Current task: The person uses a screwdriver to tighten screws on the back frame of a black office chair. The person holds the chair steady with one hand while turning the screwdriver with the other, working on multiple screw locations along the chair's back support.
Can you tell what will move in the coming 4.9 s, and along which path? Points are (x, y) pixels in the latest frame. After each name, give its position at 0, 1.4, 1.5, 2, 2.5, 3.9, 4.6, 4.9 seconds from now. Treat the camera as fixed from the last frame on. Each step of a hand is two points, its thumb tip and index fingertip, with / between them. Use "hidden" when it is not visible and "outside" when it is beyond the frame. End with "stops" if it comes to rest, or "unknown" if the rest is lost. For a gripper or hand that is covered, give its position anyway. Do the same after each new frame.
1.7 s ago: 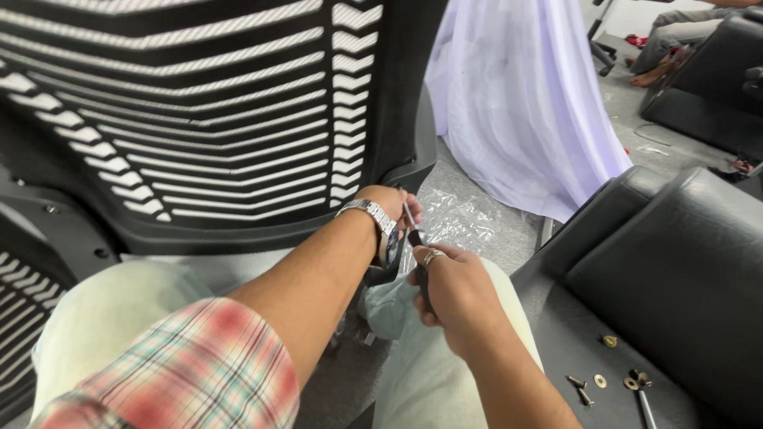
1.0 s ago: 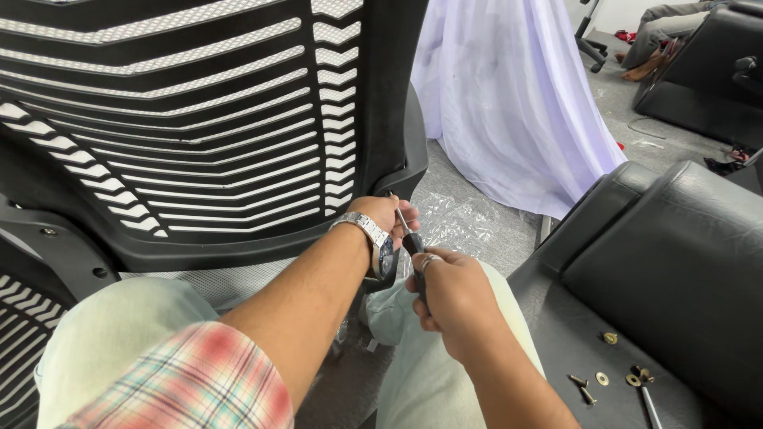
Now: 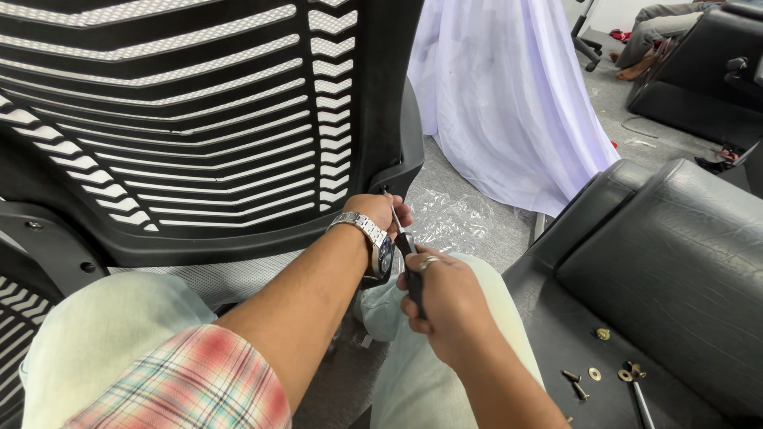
right hand: (417, 262)/(407, 249) (420, 244)/(404, 249) (423, 249)/(409, 254) (412, 260)/(409, 249) (423, 250)/(413, 258) (430, 250)/(411, 253) (427, 246)/(409, 252) (419, 250)/(412, 262)

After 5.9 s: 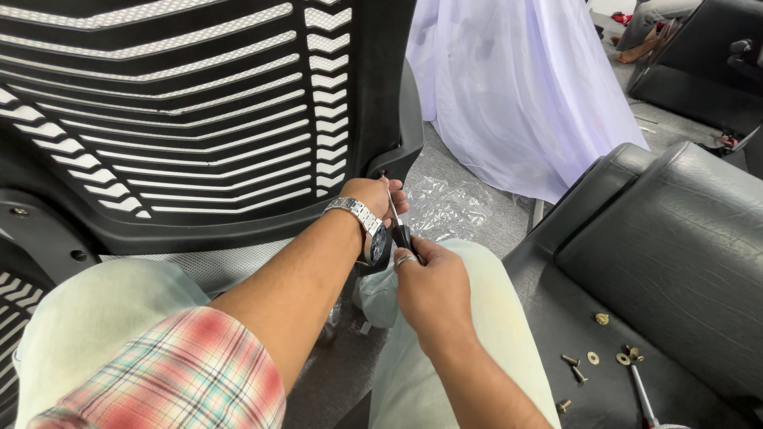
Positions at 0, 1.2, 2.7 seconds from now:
right hand: (396, 250)/(394, 239) (414, 235)/(396, 239) (419, 241)/(398, 249)

